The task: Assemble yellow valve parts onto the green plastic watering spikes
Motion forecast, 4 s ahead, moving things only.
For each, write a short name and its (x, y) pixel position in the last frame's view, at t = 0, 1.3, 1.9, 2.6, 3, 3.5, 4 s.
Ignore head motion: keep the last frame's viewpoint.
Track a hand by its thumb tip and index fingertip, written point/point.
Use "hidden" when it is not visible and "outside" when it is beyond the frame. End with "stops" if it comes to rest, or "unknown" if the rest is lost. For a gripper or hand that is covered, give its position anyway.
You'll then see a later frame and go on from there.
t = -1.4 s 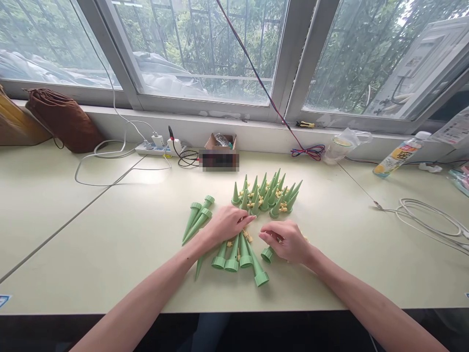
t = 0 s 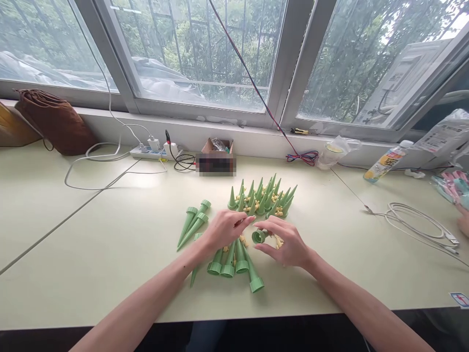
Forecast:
green plastic watering spike: (260, 236) (260, 219) (264, 221) (260, 222) (242, 194) stops
left hand: (253, 218)/(237, 231) (259, 226)/(267, 228) (263, 235)/(263, 231) (263, 227)/(263, 230) (245, 202)/(250, 205) stops
right hand: (256, 247)/(255, 228) (259, 239)/(262, 212) (256, 242)/(257, 213) (259, 257)/(260, 209) (258, 235)/(251, 223) (252, 245)/(239, 225) (255, 239)/(242, 233)

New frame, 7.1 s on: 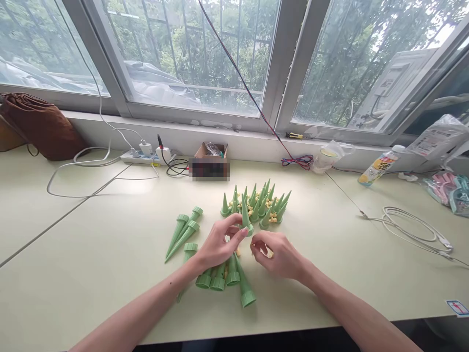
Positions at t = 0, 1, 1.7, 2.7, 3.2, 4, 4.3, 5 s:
green plastic watering spike: (246, 217) (249, 220) (249, 220) (250, 222) (250, 222) (255, 234) (253, 229) (252, 222)
small yellow valve: (255, 246) (259, 229) (259, 229) (257, 231) (260, 231) (263, 237) (260, 234) (259, 230)
left hand: (248, 230)/(245, 229) (250, 234)/(247, 233) (251, 234)/(246, 232) (251, 235)/(248, 231) (252, 237)/(248, 232) (252, 240)/(258, 234) (252, 238)/(255, 231) (251, 235)/(250, 229)
right hand: (256, 248)/(256, 252) (265, 234)/(262, 230) (263, 232)/(261, 231) (262, 229)/(263, 237) (259, 234)/(263, 237) (264, 229)/(269, 247) (264, 227)/(265, 241) (259, 233)/(258, 230)

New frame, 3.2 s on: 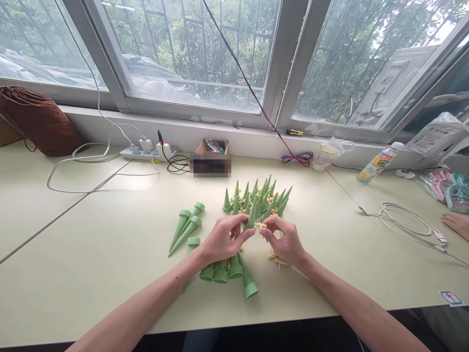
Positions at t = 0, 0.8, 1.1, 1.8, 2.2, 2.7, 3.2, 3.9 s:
green plastic watering spike: (251, 217) (256, 229) (254, 224) (253, 217) (251, 222) (253, 217) stops
left hand: (253, 231)/(249, 227) (253, 234)/(259, 229) (253, 233)/(256, 227) (252, 230)/(251, 224) stops
right hand: (260, 229)/(264, 232) (265, 224)/(269, 242) (265, 222)/(266, 236) (260, 228)/(258, 225) (259, 229)/(259, 236) (259, 229)/(257, 227) stops

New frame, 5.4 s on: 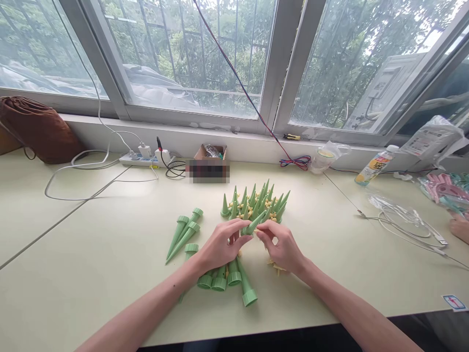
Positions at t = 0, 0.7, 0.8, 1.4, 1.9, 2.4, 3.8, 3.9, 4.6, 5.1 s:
right hand: (259, 232)/(257, 235) (257, 235)/(255, 229) (256, 237)/(255, 228) (261, 235)/(257, 235) (263, 231)/(266, 246) (258, 235)/(257, 225) (260, 235)/(260, 245) (261, 234)/(261, 245) (260, 233)/(258, 241) (259, 236)/(257, 228)

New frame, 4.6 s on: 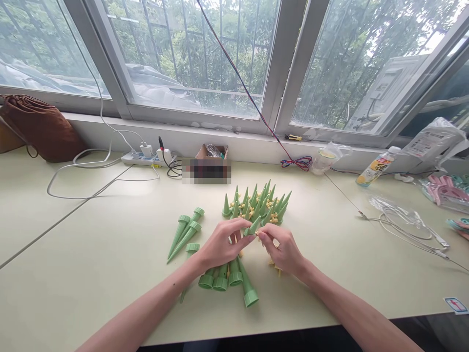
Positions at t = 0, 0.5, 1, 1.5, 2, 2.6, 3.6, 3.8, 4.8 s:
right hand: (261, 233)/(259, 241) (260, 236)/(258, 228) (261, 236)/(259, 232) (264, 231)/(265, 243) (259, 236)/(257, 224) (260, 234)/(256, 230) (260, 232)/(260, 241) (260, 232)/(260, 241) (261, 234)/(259, 234)

